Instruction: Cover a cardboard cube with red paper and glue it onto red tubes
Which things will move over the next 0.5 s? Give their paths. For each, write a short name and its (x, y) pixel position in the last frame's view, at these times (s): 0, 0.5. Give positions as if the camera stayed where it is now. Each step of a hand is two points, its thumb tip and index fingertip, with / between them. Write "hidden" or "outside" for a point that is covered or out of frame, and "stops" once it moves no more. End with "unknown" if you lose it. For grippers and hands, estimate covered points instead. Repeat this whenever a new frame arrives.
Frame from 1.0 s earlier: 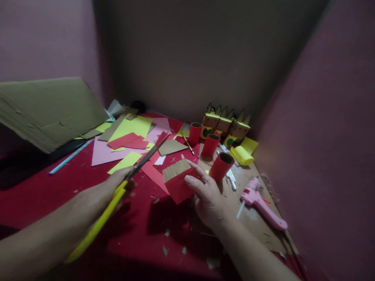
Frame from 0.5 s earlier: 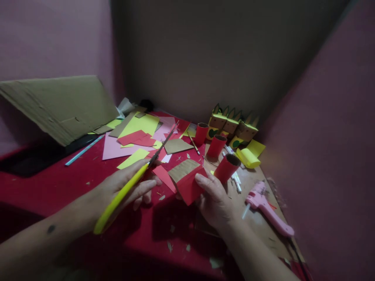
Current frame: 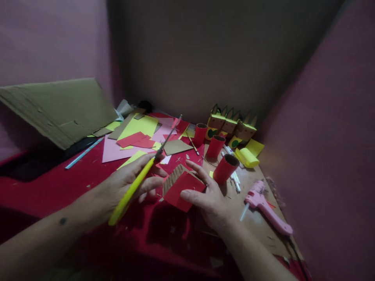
cardboard cube with red paper: (183, 188) (186, 179)
scissors with red and yellow handles: (144, 172) (162, 165)
left hand: (165, 178)/(163, 164) (183, 180)/(172, 158)
right hand: (178, 193)/(185, 162) (180, 187)/(198, 156)

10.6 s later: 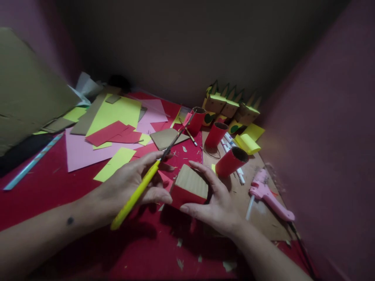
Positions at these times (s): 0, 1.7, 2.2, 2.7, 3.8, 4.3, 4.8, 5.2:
cardboard cube with red paper: (189, 190) (196, 188) (200, 182) (202, 176) (198, 178) (191, 178) (185, 175) (183, 176)
scissors with red and yellow handles: (151, 173) (152, 174) (132, 151) hidden (93, 144) stops
red paper strip: (165, 181) (165, 181) (165, 181) (165, 181) (148, 155) (152, 157) stops
left hand: (175, 194)/(171, 164) (172, 190)/(171, 163) (138, 151)/(135, 140) unknown
right hand: (177, 207)/(187, 164) (189, 198)/(201, 162) (204, 175)/(201, 165) (213, 172)/(204, 162) (212, 183)/(199, 162) (186, 207)/(196, 157) (188, 194)/(193, 154) (187, 201)/(201, 150)

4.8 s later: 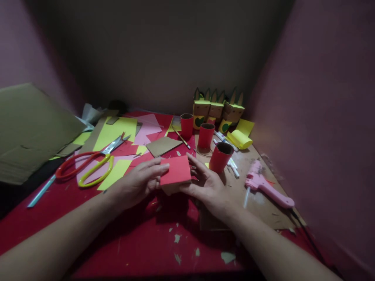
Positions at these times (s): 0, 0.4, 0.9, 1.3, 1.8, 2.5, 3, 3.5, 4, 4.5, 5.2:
cardboard cube with red paper: (175, 175) (172, 176) (174, 180) (193, 172) (180, 176) (175, 171) (173, 172) (172, 173) (178, 172) stops
left hand: (172, 166)/(180, 164) (167, 168)/(182, 163) (163, 157)/(173, 161) (166, 164)/(163, 162) (166, 160)/(159, 171) (171, 175)/(170, 157) (169, 180)/(170, 158) unknown
right hand: (177, 190)/(181, 155) (175, 196)/(187, 150) (184, 189)/(187, 157) (198, 164)/(185, 165) (194, 170)/(190, 164) (167, 201)/(183, 160) (182, 190)/(181, 163) (177, 190)/(181, 155) (177, 181)/(183, 164) (179, 186)/(185, 158) (180, 187)/(190, 156)

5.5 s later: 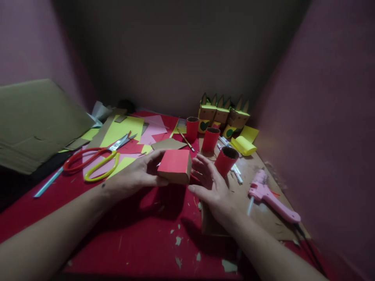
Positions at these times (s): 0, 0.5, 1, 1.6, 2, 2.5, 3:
cardboard cube with red paper: (175, 166) (169, 156) (171, 155) (189, 168) (190, 166) (191, 172) (185, 169)
left hand: (173, 182)/(180, 155) (161, 173)/(171, 144) (167, 164)/(172, 147) (182, 182)/(178, 157) (180, 183)/(174, 156) (178, 173)/(182, 158) (179, 168)/(177, 157)
right hand: (186, 188)/(194, 157) (188, 187)/(186, 177) (187, 186)/(186, 179) (180, 186)/(184, 155) (196, 170)/(190, 165) (199, 170)/(187, 171) (193, 168)/(188, 164)

